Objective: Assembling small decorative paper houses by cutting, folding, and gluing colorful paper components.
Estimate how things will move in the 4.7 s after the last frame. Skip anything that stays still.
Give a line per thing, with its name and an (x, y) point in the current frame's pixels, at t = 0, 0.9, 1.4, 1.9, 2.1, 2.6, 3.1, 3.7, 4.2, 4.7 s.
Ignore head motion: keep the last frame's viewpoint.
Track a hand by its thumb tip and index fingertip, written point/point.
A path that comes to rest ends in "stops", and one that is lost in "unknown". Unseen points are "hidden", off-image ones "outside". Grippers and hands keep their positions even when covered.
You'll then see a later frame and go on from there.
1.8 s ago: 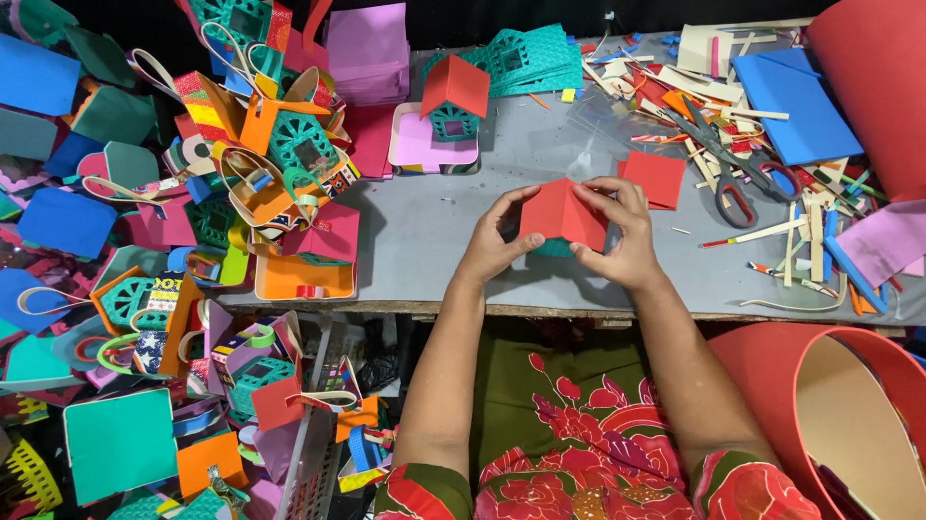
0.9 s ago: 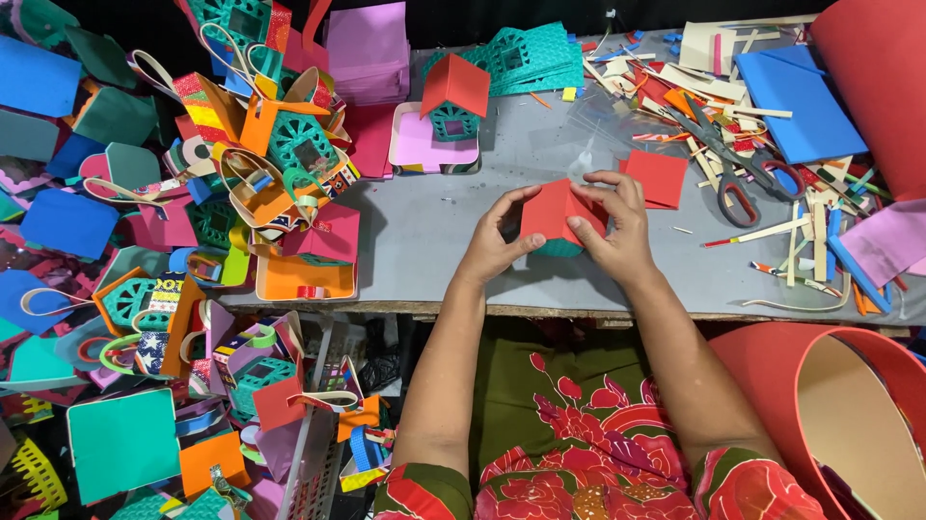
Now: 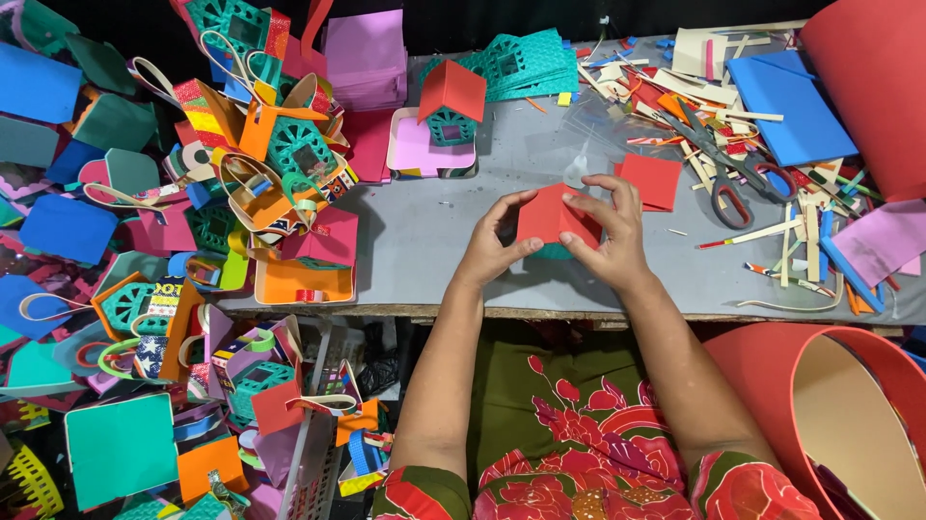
teal paper house with red roof: (557, 222) (530, 231) (535, 246) (564, 205) (563, 206) (567, 206) (567, 209) (557, 232) (563, 228) (552, 220)
left hand: (548, 243)/(536, 193) (487, 214)/(510, 189) (525, 214)/(515, 179) (540, 250)/(514, 178) (541, 228)/(524, 183) (546, 243)/(540, 187) (576, 282)/(562, 200) (542, 249)/(533, 193) (541, 267)/(519, 202) (512, 233)/(521, 180)
right hand: (558, 234)/(564, 200) (574, 230)/(569, 189) (546, 281)/(541, 214) (561, 243)/(611, 162) (559, 243)/(608, 162) (555, 239)/(600, 163) (552, 243)/(577, 188) (546, 239)/(559, 195) (555, 231)/(573, 194) (537, 251)/(554, 199)

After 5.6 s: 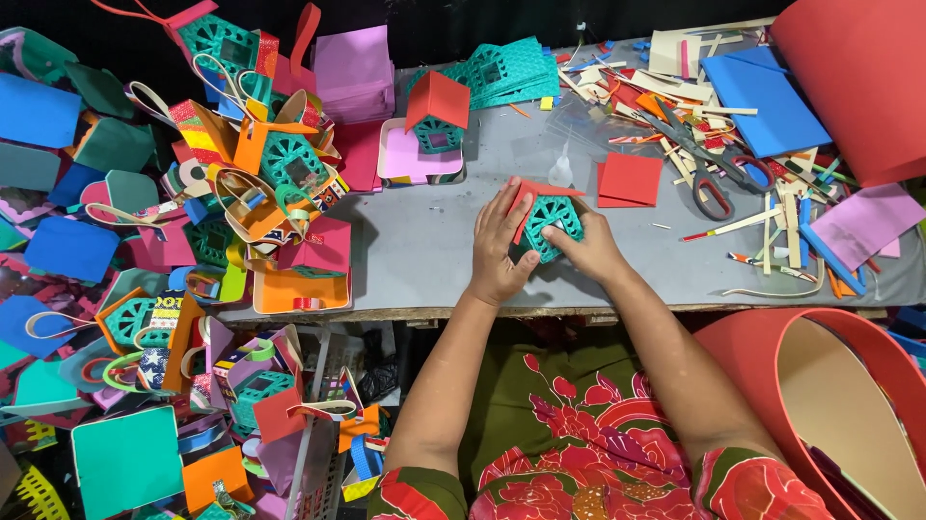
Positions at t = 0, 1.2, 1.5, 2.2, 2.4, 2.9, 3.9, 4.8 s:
teal paper house with red roof: (547, 220) (549, 218) (547, 205) (542, 206) (534, 224) (496, 208) (489, 192) (488, 191)
scissors with gray and red handles: (699, 155) (699, 155) (699, 155) (699, 155) (699, 155) (704, 157) (588, 209) (558, 227)
left hand: (545, 254)/(533, 191) (550, 259)/(525, 187) (532, 255)/(520, 185) (557, 269)/(517, 205) (495, 213)/(501, 218) (465, 213)/(469, 185) (479, 215)/(464, 188) (467, 218)/(443, 176)
right hand: (544, 234)/(551, 206) (555, 218)/(555, 196) (549, 223)/(565, 191) (564, 220)/(565, 179) (559, 212)/(563, 181) (744, 185)/(752, 159) (594, 235)/(592, 202) (563, 258)/(566, 243)

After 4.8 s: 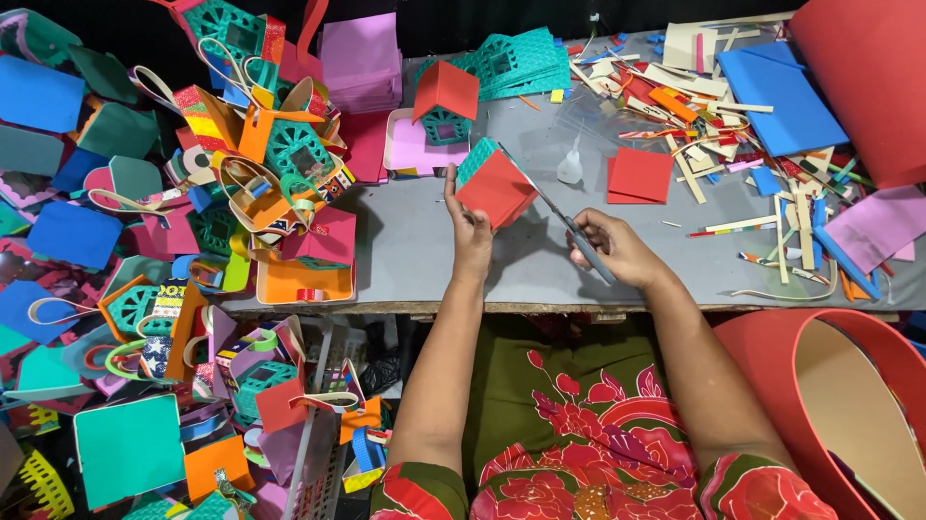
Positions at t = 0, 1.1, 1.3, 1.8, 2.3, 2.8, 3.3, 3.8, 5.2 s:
teal paper house with red roof: (493, 183) (492, 181) (496, 180) (496, 180) (496, 182) (495, 181) (495, 182) (501, 183) (544, 202)
scissors with gray and red handles: (564, 221) (563, 218) (566, 219) (567, 219) (565, 219) (562, 219) (562, 219) (566, 221) (603, 194)
left hand: (472, 211)/(448, 168) (489, 221)/(450, 166) (497, 223)/(455, 164) (495, 223)/(455, 165) (495, 222)/(454, 165) (492, 219)/(453, 165) (490, 218)/(452, 163) (496, 215)/(460, 163) (555, 234)/(509, 179)
right hand: (568, 253)/(571, 238) (567, 255)/(571, 236) (567, 254)/(571, 235) (569, 253)/(574, 239) (568, 252)/(574, 241) (567, 252)/(573, 241) (566, 252)/(575, 242) (566, 257)/(578, 246) (575, 228)/(592, 210)

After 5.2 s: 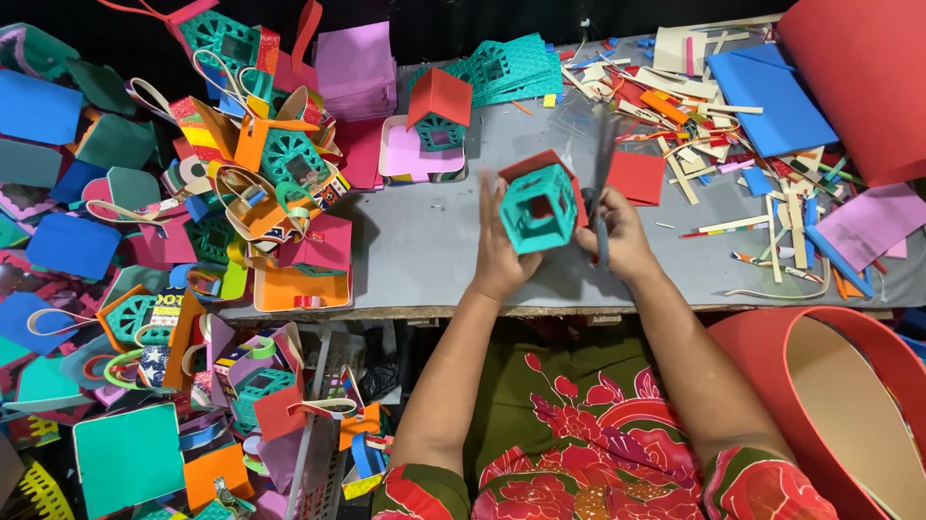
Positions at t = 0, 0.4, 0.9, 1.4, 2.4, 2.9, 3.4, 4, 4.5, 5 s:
teal paper house with red roof: (538, 204) (500, 204) (506, 185) (506, 185) (497, 185) (502, 186) (497, 188) stops
scissors with gray and red handles: (598, 195) (576, 201) (565, 189) (571, 190) (585, 183) (569, 192) (564, 199) stops
left hand: (551, 235)/(504, 181) (528, 215)/(472, 188) (528, 220)/(430, 184) (521, 165)/(512, 167) (507, 209)/(476, 162) (515, 205)/(472, 175) (513, 204)/(466, 180) (508, 204)/(458, 180) stops
right hand: (570, 229)/(587, 210) (575, 233)/(559, 222) (572, 236)/(597, 197) (576, 234)/(608, 197) (563, 223)/(598, 204) (566, 229)/(589, 223) stops

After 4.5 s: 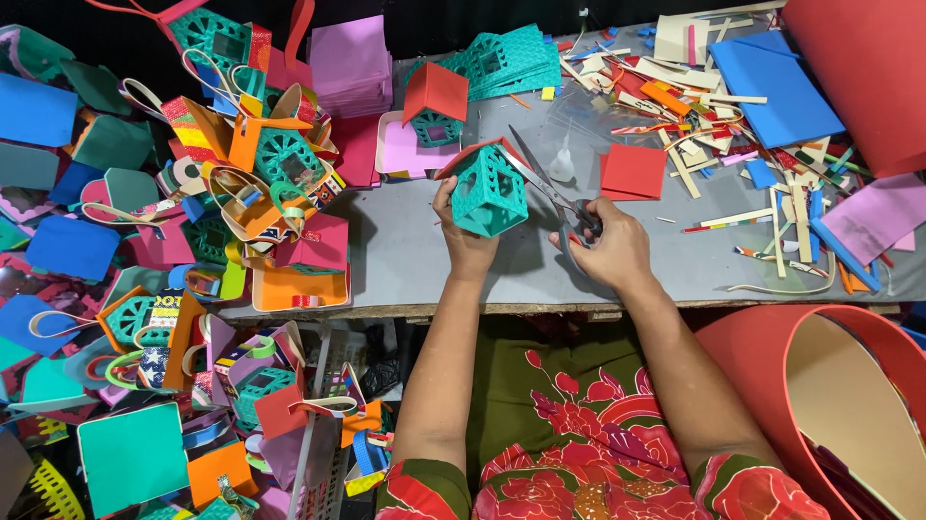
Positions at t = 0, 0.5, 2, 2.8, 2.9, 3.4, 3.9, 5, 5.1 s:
scissors with gray and red handles: (556, 196) (555, 198) (555, 200) (556, 200) (556, 200) (559, 198) (583, 185) (676, 149) (676, 149)
left hand: (504, 204)/(452, 181) (500, 199)/(449, 182) (500, 199)/(449, 181) (500, 199)/(452, 182) (503, 200)/(451, 181) (518, 207)/(468, 187) (515, 209)/(474, 186) (534, 221)/(479, 179) (535, 222)/(480, 178)
right hand: (555, 240)/(583, 221) (555, 240)/(582, 225) (557, 242)/(585, 231) (558, 234)/(585, 232) (560, 236)/(587, 232) (560, 233)/(589, 232) (566, 222)/(599, 204) (598, 199)/(599, 188) (549, 229)/(551, 210)

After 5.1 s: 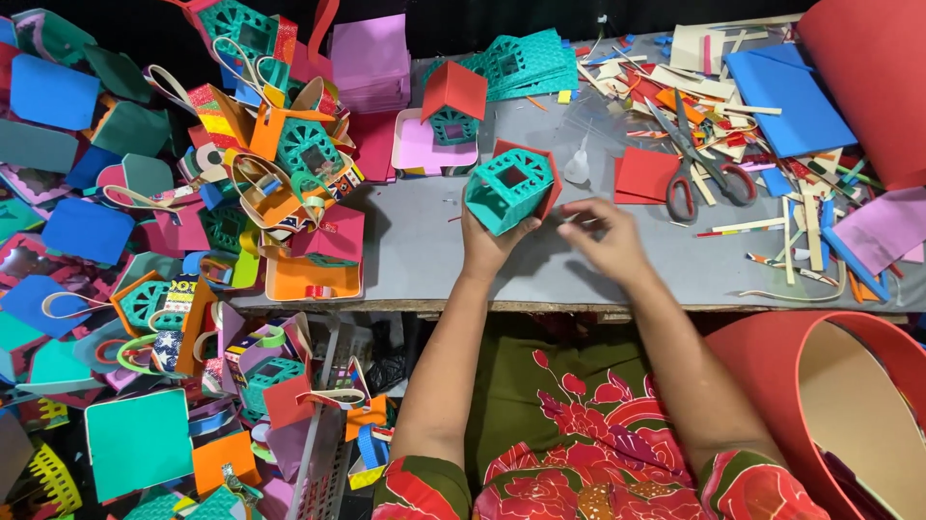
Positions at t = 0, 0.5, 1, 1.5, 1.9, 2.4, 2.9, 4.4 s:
teal paper house with red roof: (511, 188) (534, 187) (556, 204) (526, 185) (539, 190) (545, 216) (540, 207) (524, 182)
left hand: (549, 221)/(495, 175) (551, 240)/(511, 172) (563, 239)/(533, 183) (499, 202)/(512, 180) (521, 210)/(528, 202) (534, 234)/(518, 175) (519, 235)/(531, 207) (515, 210)/(479, 186)
right hand: (562, 229)/(565, 209) (574, 207)/(570, 207) (595, 195)/(580, 181) (563, 215)/(568, 191) (585, 198)/(580, 192) (587, 199)/(581, 201) (562, 221)/(562, 201) (559, 220)/(569, 193)

